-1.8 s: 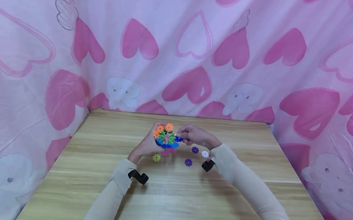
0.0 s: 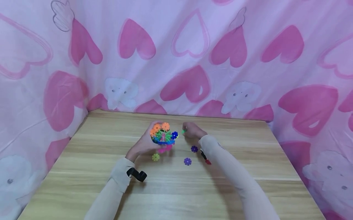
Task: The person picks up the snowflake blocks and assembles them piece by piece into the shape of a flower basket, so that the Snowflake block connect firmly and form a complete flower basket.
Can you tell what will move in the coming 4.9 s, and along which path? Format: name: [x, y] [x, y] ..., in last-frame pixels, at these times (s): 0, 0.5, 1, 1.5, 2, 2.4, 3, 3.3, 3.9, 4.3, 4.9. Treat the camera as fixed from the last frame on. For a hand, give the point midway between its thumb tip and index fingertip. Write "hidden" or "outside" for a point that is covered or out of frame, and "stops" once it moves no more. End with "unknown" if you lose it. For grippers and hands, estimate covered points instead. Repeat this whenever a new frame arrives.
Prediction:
multicolored snowflake block flower basket: [163, 137] [165, 139] [168, 140] [169, 140] [169, 140] [169, 138] [171, 138] [171, 137] [176, 137] [181, 135] [192, 132]
dark blue snowflake block: [175, 135] [176, 138] [179, 139] [180, 140] [180, 140] [180, 139] [182, 138] [182, 136] [184, 139] hidden hidden
green snowflake block: [184, 131] [181, 130] [178, 133] [178, 134] [177, 134] [177, 133] [178, 134] [180, 130] [183, 129] [189, 127] [201, 126]
left hand: [165, 135] [166, 138] [168, 139] [169, 140] [169, 139] [169, 137] [170, 138] [172, 135] [177, 134] [176, 130] [182, 125]
right hand: [183, 134] [181, 132] [182, 134] [182, 134] [181, 134] [181, 133] [181, 134] [180, 128] [178, 132] [185, 130] [197, 127]

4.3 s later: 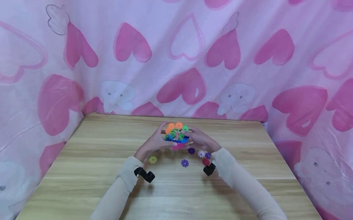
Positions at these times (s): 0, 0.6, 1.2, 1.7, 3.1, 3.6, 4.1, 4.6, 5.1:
multicolored snowflake block flower basket: [178, 136] [189, 133] [193, 134] stops
green snowflake block: [186, 128] [197, 127] [199, 128] stops
purple snowflake block: [191, 151] [191, 151] [191, 151] [191, 151] [188, 147] [182, 149] [182, 153] [180, 151] [179, 156]
white snowflake block: [201, 154] [201, 154] [201, 154] [201, 154] [201, 155] [189, 150] [186, 155] [184, 153] [181, 152]
left hand: [173, 132] [179, 126] [184, 127] [183, 128] [188, 149] [181, 149] [182, 152] [180, 152] [180, 155]
right hand: [181, 132] [194, 129] [198, 133] [199, 131] [200, 157] [188, 150] [186, 152] [183, 151] [183, 150]

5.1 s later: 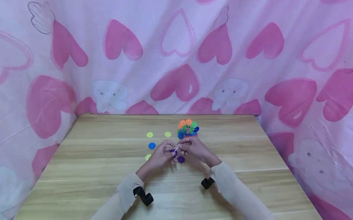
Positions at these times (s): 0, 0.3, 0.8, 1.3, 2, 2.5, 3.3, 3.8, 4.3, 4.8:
purple snowflake block: [174, 153] [171, 154] hidden hidden hidden hidden [167, 156] [162, 153] stops
white snowflake block: [176, 149] [173, 149] [169, 155] [170, 155] [170, 156] [169, 155] hidden hidden [164, 147] [164, 147]
red snowflake block: [201, 157] [201, 157] [197, 157] [176, 151] [176, 152] [174, 153] [175, 148] [169, 144] stops
purple snowflake block: [181, 159] [181, 159] [181, 159] [181, 159] [181, 159] [181, 159] [181, 159] [180, 157] [177, 146] [175, 143]
left hand: [175, 152] [173, 154] [171, 150] [175, 145] [175, 145] [174, 143] [175, 149] [168, 145] stops
right hand: [178, 147] [193, 152] [196, 159] [178, 154] [177, 154] [176, 156] [177, 150] [179, 160] [178, 150] [177, 145]

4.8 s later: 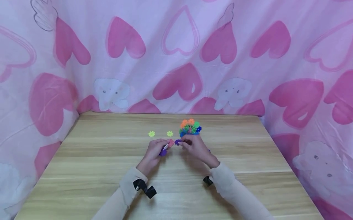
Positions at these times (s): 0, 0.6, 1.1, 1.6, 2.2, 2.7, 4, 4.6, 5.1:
purple snowflake block: [163, 153] [162, 153] [156, 155] [148, 156] [149, 157] [150, 156] [148, 157] [139, 157] [144, 158]
white snowflake block: [166, 147] [165, 147] [158, 149] [149, 150] [149, 150] [150, 150] [148, 151] [136, 151] [141, 152]
red snowflake block: [171, 143] [170, 145] [162, 144] [153, 145] [152, 145] [152, 145] [148, 146] [137, 145] [141, 147]
purple snowflake block: [177, 142] [175, 144] [165, 141] [157, 140] [156, 140] [157, 140] hidden [141, 139] [143, 141]
yellow snowflake block: [170, 134] [170, 134] [170, 134] [166, 135] [161, 137] [161, 137] [156, 137] [143, 135] [147, 137]
blue snowflake block: hidden hidden hidden hidden hidden hidden hidden [154, 146] [153, 134]
left hand: [171, 143] [170, 144] [164, 140] [155, 139] [157, 140] [157, 140] [154, 140] [141, 136] [146, 137]
right hand: [179, 145] [176, 147] [168, 140] [168, 137] [163, 137] [163, 137] [161, 136] [153, 149] [153, 136]

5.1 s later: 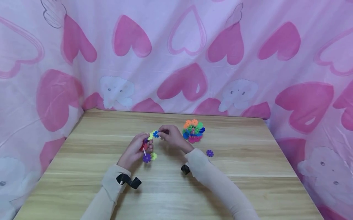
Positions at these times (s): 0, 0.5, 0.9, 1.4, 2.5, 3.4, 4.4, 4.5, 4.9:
purple snowflake block: [147, 158] [145, 160] [147, 163] [154, 161] [161, 164] [163, 164] [153, 159] stops
white snowflake block: [145, 152] [143, 153] [146, 156] [150, 155] [157, 159] [158, 159] [147, 155] stops
red snowflake block: [145, 147] [143, 148] [145, 151] [147, 151] [155, 154] [156, 154] [143, 151] stops
purple snowflake block: [147, 141] [146, 142] [149, 145] [148, 145] [156, 148] [156, 148] [143, 145] stops
yellow snowflake block: [151, 136] [151, 139] [154, 141] [149, 140] [160, 142] [159, 142] [143, 139] stops
blue snowflake block: [156, 134] [155, 138] [157, 139] [153, 135] [164, 138] [162, 139] [147, 134] [144, 133] [144, 133]
purple snowflake block: [210, 153] [210, 153] [210, 153] [209, 154] [168, 136] [166, 136] [151, 130] [148, 128] [148, 128]
left hand: [149, 136] [151, 138] [152, 140] [153, 135] [164, 137] [165, 136] [149, 132] [145, 131] [147, 129]
right hand: [157, 135] [156, 139] [158, 140] [207, 152] [170, 136] [167, 137] [163, 142] [157, 150] [154, 159]

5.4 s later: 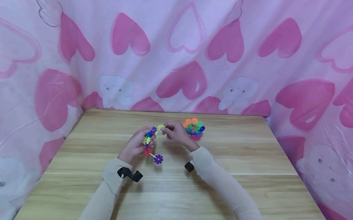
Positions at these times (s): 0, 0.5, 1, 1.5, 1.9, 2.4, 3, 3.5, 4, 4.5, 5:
purple snowflake block: [158, 159] [160, 159] [160, 159] [154, 161] [159, 156] [160, 157] [163, 157] [165, 157] [166, 155] [161, 161] [164, 160]
white snowflake block: [152, 155] [154, 156] [154, 155] [148, 158] [153, 155] [154, 156] [157, 157] [159, 157] [160, 154] [155, 159] [158, 158]
yellow snowflake block: [147, 140] [148, 141] [149, 140] [140, 143] [141, 143] [141, 145] [144, 145] [146, 146] [146, 145] [144, 145] [149, 143]
blue snowflake block: [149, 134] [151, 135] [152, 135] [143, 137] [143, 136] [142, 138] [145, 138] [147, 138] [146, 138] [145, 139] [151, 137]
purple snowflake block: [154, 130] [155, 131] [156, 132] [147, 133] [144, 131] [146, 133] [148, 133] [151, 134] [150, 133] [150, 136] [156, 134]
yellow snowflake block: [161, 128] [160, 129] [161, 129] [152, 130] [149, 128] [151, 129] [155, 129] [156, 130] [155, 132] [155, 133] hidden
yellow snowflake block: [154, 132] [154, 132] [154, 132] [154, 132] [154, 132] [155, 139] [160, 127] [160, 128] [158, 127] [160, 131] [166, 127]
left hand: [151, 130] [154, 130] [156, 132] [148, 129] [145, 130] [149, 130] [153, 130] [155, 130] [155, 129] [156, 132] [162, 131]
right hand: [161, 131] [160, 131] [161, 134] [159, 131] [153, 135] [154, 140] [161, 129] [160, 130] [159, 130] [160, 134] [160, 131]

